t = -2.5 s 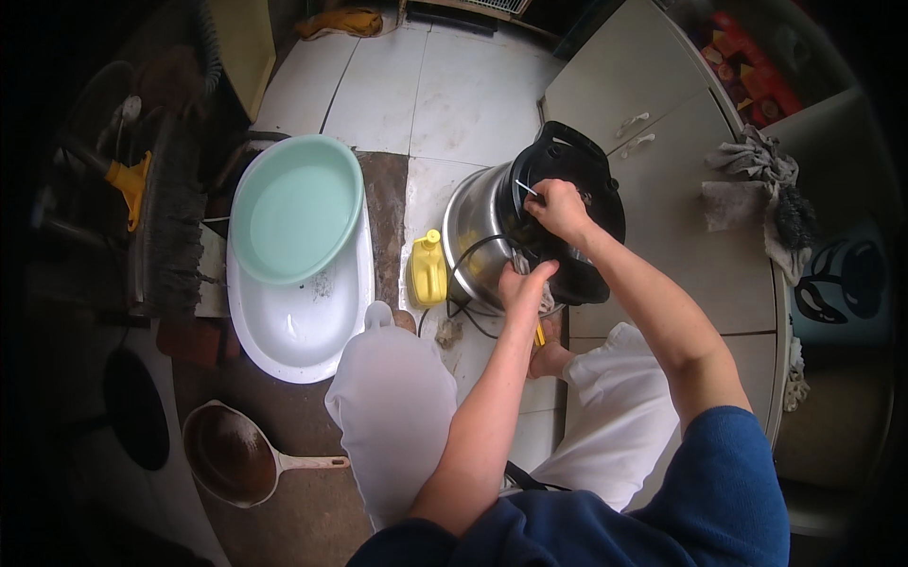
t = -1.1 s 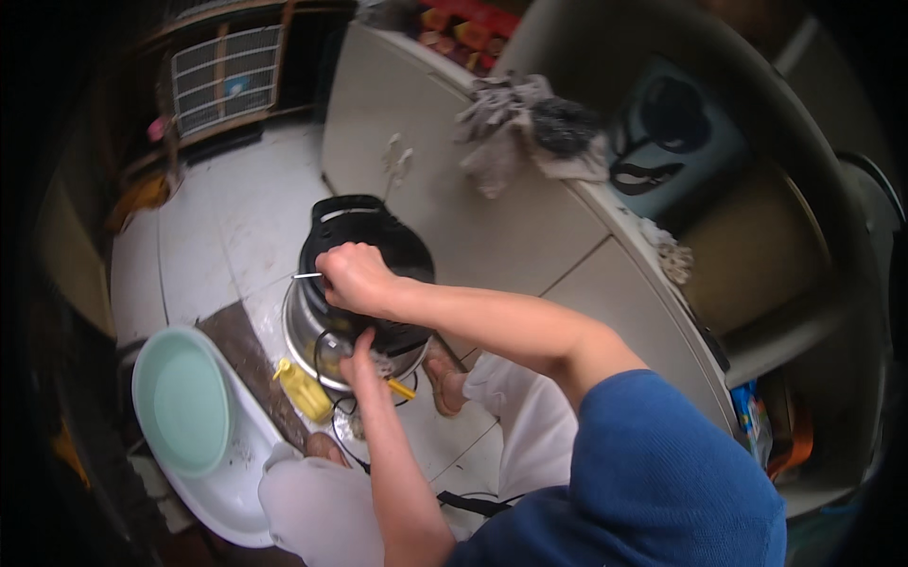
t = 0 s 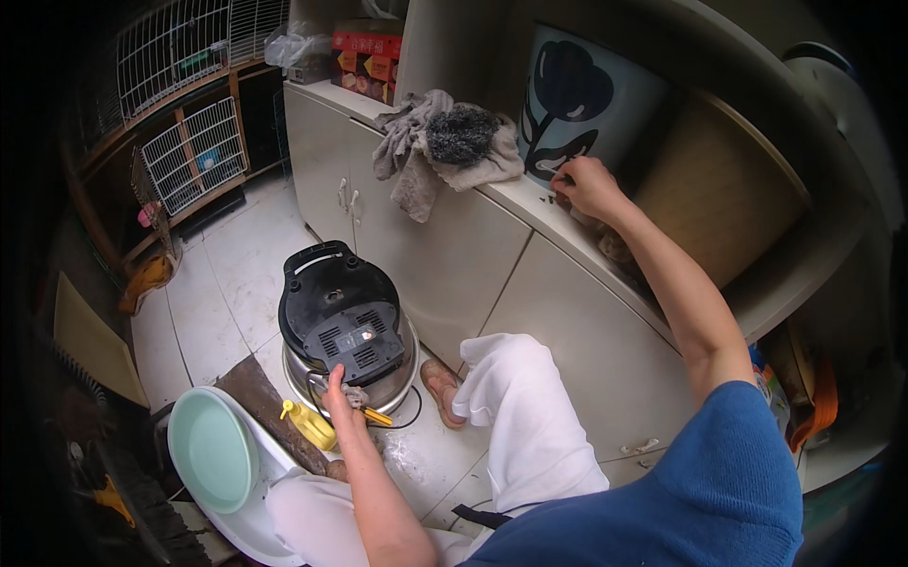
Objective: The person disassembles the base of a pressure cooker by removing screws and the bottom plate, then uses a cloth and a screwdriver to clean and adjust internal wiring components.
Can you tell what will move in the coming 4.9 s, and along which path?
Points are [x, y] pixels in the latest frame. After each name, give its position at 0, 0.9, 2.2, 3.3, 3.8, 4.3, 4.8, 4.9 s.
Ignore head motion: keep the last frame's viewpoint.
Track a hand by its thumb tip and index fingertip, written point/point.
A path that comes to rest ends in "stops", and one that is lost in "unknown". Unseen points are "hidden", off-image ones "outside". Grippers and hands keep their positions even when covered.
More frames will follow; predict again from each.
small gray cleaning cloth: [355, 397] [357, 396] [358, 401] [311, 383] [296, 371] [290, 366] stops
yellow-handled screwdriver: [375, 415] [376, 417] [377, 421] [331, 416] [284, 368] [276, 368] stops
black-handled screwdriver: [555, 174] hidden [391, 291] [400, 294] [394, 302] [388, 299] stops
left hand: [338, 365]/[341, 369] [342, 364]/[342, 365] [326, 371]/[342, 372] [294, 350]/[309, 354] [294, 355]/[290, 351] stops
right hand: [557, 185]/[559, 189] [468, 264]/[463, 262] [384, 299]/[388, 297] [398, 302]/[397, 303] stops

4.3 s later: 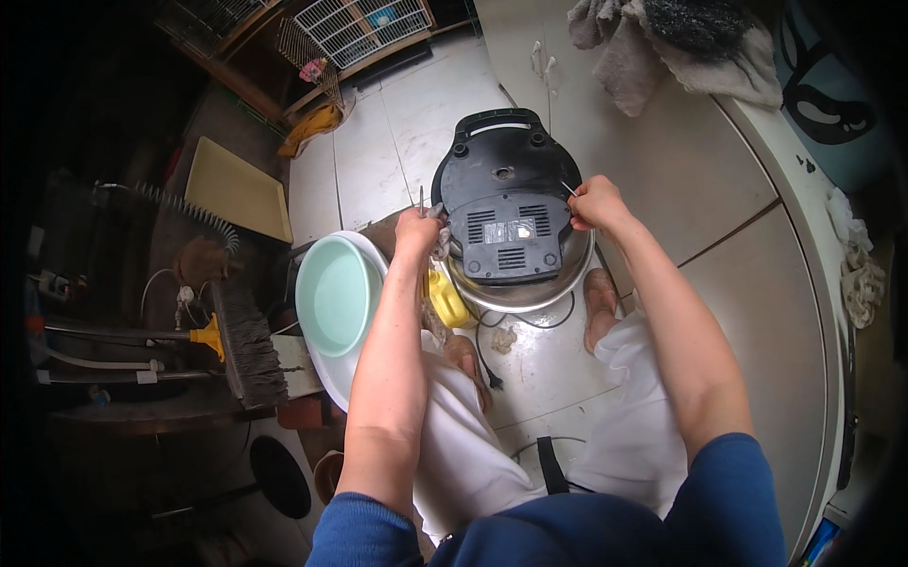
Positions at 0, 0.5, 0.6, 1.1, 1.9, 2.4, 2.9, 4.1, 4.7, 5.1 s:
small gray cleaning cloth: [440, 234] [439, 234] [439, 233] [447, 237] [441, 244] [436, 243] [443, 238] [444, 221] [500, 202] [443, 232]
yellow-handled screwdriver: [423, 234] [423, 227] [421, 233] [428, 242] [425, 274] [421, 281] [432, 268] [454, 260] [497, 240] [598, 305]
black-handled screwdriver: [572, 191] [572, 186] [572, 187] [578, 188] [563, 197] [562, 197] [561, 201] hidden hidden [839, 244]
left hand: [441, 219]/[439, 220] [437, 221]/[440, 220] [440, 220]/[446, 216] [446, 230]/[454, 213] [443, 238]/[446, 216] [444, 239]/[442, 216] [453, 236]/[444, 213] [438, 180]/[448, 184] [459, 183]/[483, 177] [439, 211]/[438, 208]
right hand: [574, 205]/[570, 202] [577, 200]/[572, 200] [579, 201]/[575, 201] [573, 199]/[572, 202] [558, 208]/[558, 213] [560, 209]/[558, 214] [562, 212]/[558, 218] [844, 222]/[844, 215] [509, 276]/[496, 229] [593, 321]/[583, 308]

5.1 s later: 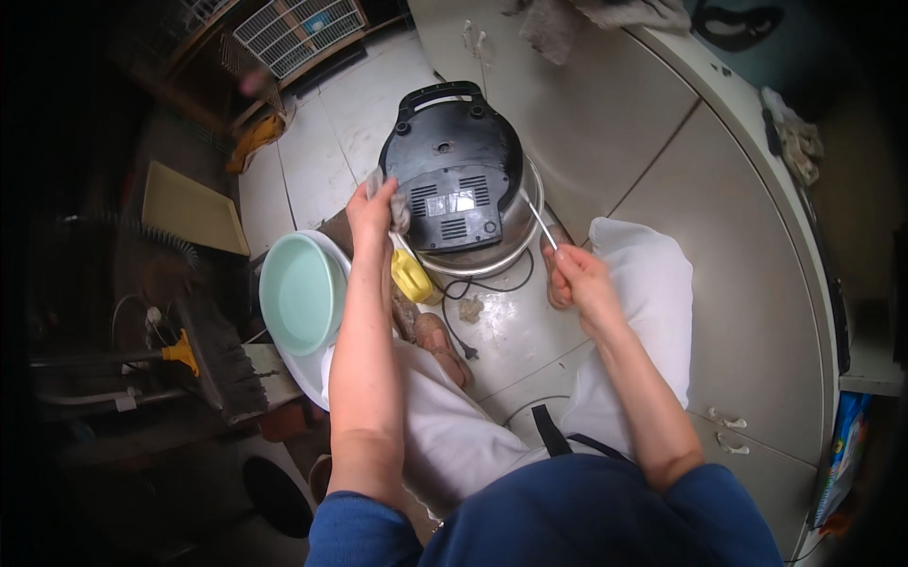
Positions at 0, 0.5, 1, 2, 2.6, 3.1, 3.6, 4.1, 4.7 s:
black vented bottom plate: [451, 207] [451, 207] [451, 207] [454, 204] [459, 205] [471, 198] [458, 201] [455, 192] [404, 186]
small gray cleaning cloth: [393, 203] [398, 245] [401, 258] [390, 250] [395, 250] [407, 244] [401, 242] [390, 242] [354, 236]
yellow-handled screwdriver: [553, 244] [528, 273] [529, 273] [527, 270] [530, 269] [521, 267] [504, 218] [489, 227] [515, 239]
left hand: [387, 183]/[385, 181] [418, 247]/[396, 237] [394, 218]/[377, 218] [399, 206]/[392, 186] [401, 207]/[393, 185] [406, 207]/[396, 184] [404, 210]/[390, 189] [392, 208]/[383, 189] [357, 198]/[349, 181]
right hand: [551, 259]/[540, 251] [535, 280]/[532, 271] [537, 279]/[534, 272] [537, 280]/[536, 274] [537, 278]/[539, 276] [520, 276]/[513, 275] [502, 225]/[505, 224] [483, 224]/[485, 221] [514, 211]/[498, 204]

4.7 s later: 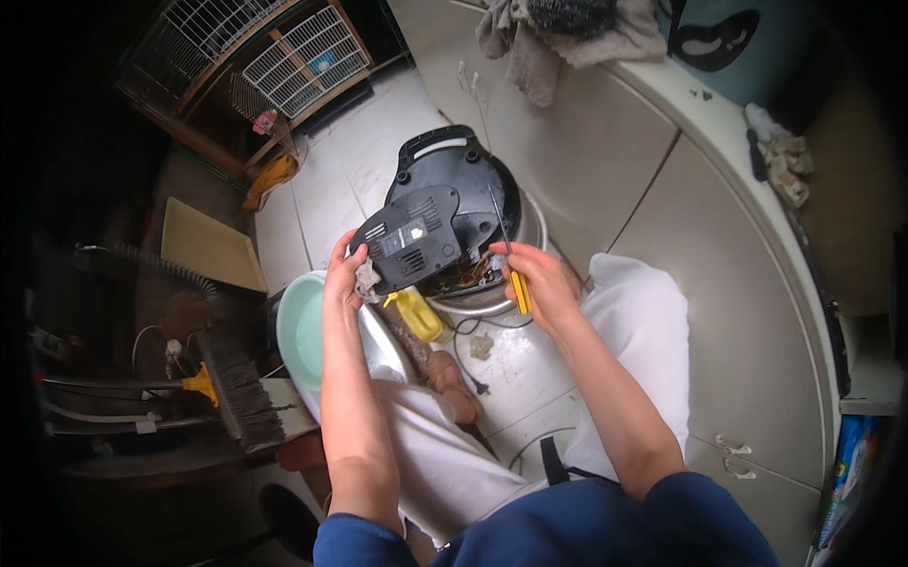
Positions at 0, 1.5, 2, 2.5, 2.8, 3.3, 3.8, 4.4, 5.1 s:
black vented bottom plate: [407, 237] [382, 210] [404, 222] [420, 223] [417, 222] [407, 216] [433, 224] [434, 214] [435, 212]
small gray cleaning cloth: [367, 279] [354, 265] [363, 271] [375, 264] [373, 262] [367, 262] [368, 266] [369, 270] [414, 308]
yellow-handled screwdriver: [516, 281] hidden [783, 151] stops
left hand: [368, 244]/[361, 227] [338, 232]/[332, 220] [350, 235]/[339, 217] [365, 228]/[351, 205] [363, 224]/[348, 199] [354, 220]/[338, 197] [398, 282]/[400, 269] [386, 276]/[391, 251] [404, 251]/[401, 228]
right hand: [512, 254]/[498, 247] [767, 104]/[764, 90] [505, 185]/[499, 179] [485, 176]/[480, 172] [487, 178]/[484, 174] [489, 171]/[478, 172] [499, 160]/[484, 158] [505, 163]/[492, 158] [508, 159]/[494, 155]

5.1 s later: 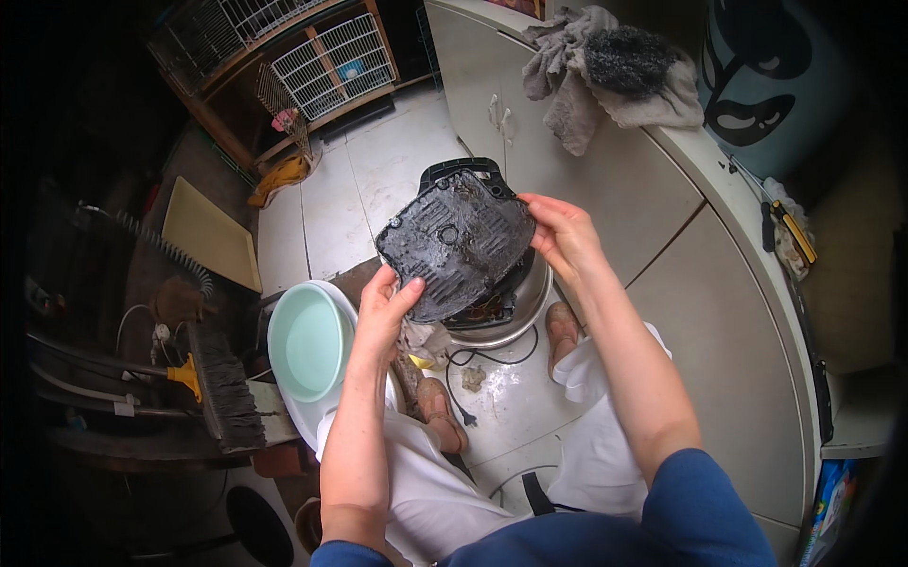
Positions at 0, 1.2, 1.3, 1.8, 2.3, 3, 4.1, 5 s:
black vented bottom plate: [454, 245] [466, 245] [466, 245] [458, 248] [457, 249] [467, 247] [430, 216] [490, 240]
small gray cleaning cloth: [423, 339] [426, 344] [426, 344] [416, 337] [420, 342] [428, 350] [413, 314] [452, 342]
left hand: [422, 281]/[419, 256] [423, 280]/[431, 258] [423, 280]/[430, 258] [422, 282]/[422, 255] [416, 280]/[421, 257] [413, 280]/[427, 261] [387, 253]/[398, 238] [447, 280]/[453, 256]
right hand: [533, 204]/[519, 198] [548, 210]/[540, 203] [549, 210]/[541, 203] [540, 223]/[533, 216] [542, 212]/[532, 208] [558, 217]/[548, 207] [744, 155]/[734, 145] [541, 226]/[501, 226]

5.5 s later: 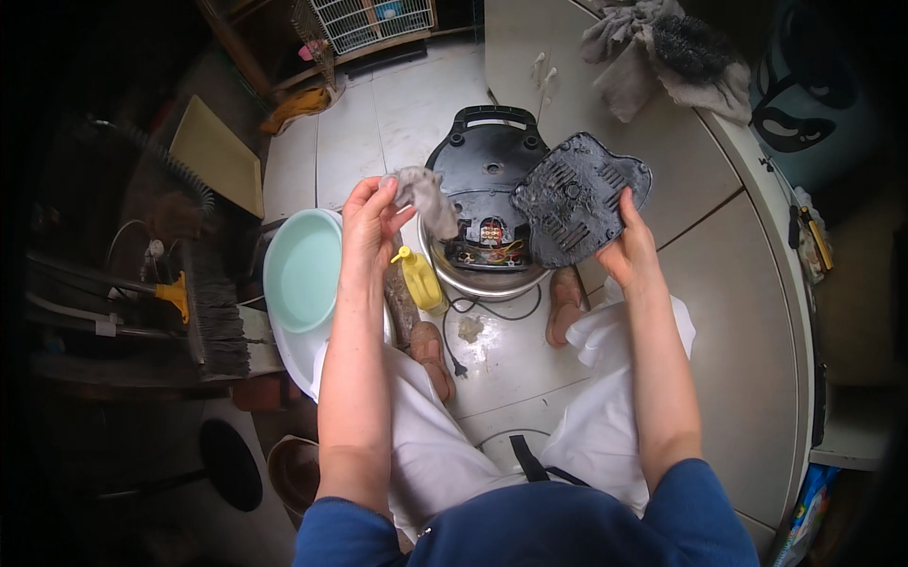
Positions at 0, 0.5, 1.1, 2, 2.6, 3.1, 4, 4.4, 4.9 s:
black vented bottom plate: [579, 200] [545, 227] [535, 234] [544, 148] [565, 172] [550, 171] stops
small gray cleaning cloth: [427, 198] [457, 184] [505, 215] [369, 202] [447, 234] [456, 226] [454, 224] [454, 213] [433, 205]
left hand: [393, 185]/[390, 178] [456, 187]/[443, 189] [481, 207]/[478, 186] [329, 173]/[336, 175] [444, 218]/[442, 201] [454, 239]/[465, 218] [448, 224]/[451, 212] [446, 222]/[451, 215] [468, 204]/[465, 199]
right hand: [629, 188]/[596, 183] [590, 199]/[560, 198] [583, 199]/[552, 202] [578, 123]/[559, 126] [596, 145]/[582, 148] [585, 146]/[573, 149] [582, 155]/[567, 157] stops

